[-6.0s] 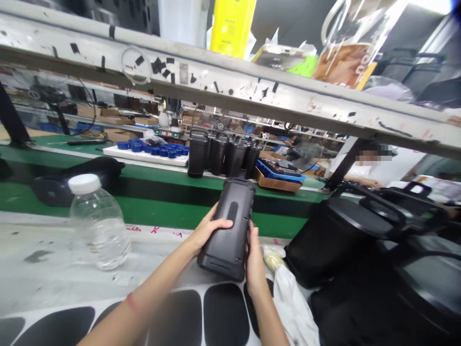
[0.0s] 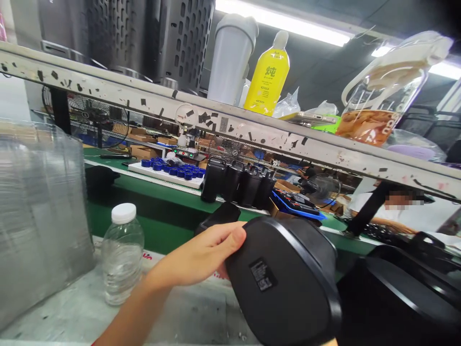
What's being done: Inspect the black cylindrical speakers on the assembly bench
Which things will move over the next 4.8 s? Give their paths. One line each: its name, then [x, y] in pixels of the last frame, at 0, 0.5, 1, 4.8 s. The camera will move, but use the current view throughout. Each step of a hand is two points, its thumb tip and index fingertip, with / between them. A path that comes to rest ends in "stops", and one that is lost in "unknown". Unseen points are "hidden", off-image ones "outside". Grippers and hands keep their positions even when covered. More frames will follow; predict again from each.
black cylindrical speaker: [287, 274] [277, 284] [258, 278] [286, 268]
left hand: [251, 229]/[264, 242] [237, 212]/[262, 247] [264, 268]/[263, 244] [295, 287]/[285, 229]

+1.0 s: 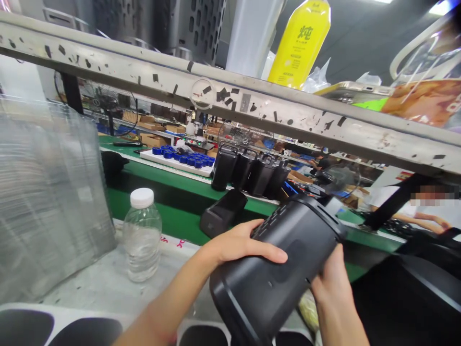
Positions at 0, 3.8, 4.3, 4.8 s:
black cylindrical speaker: [277, 267] [317, 262] [321, 266] [279, 263]
left hand: [290, 260]/[283, 234] [330, 283]/[314, 220] [300, 236]/[315, 226] [284, 208]/[262, 192]

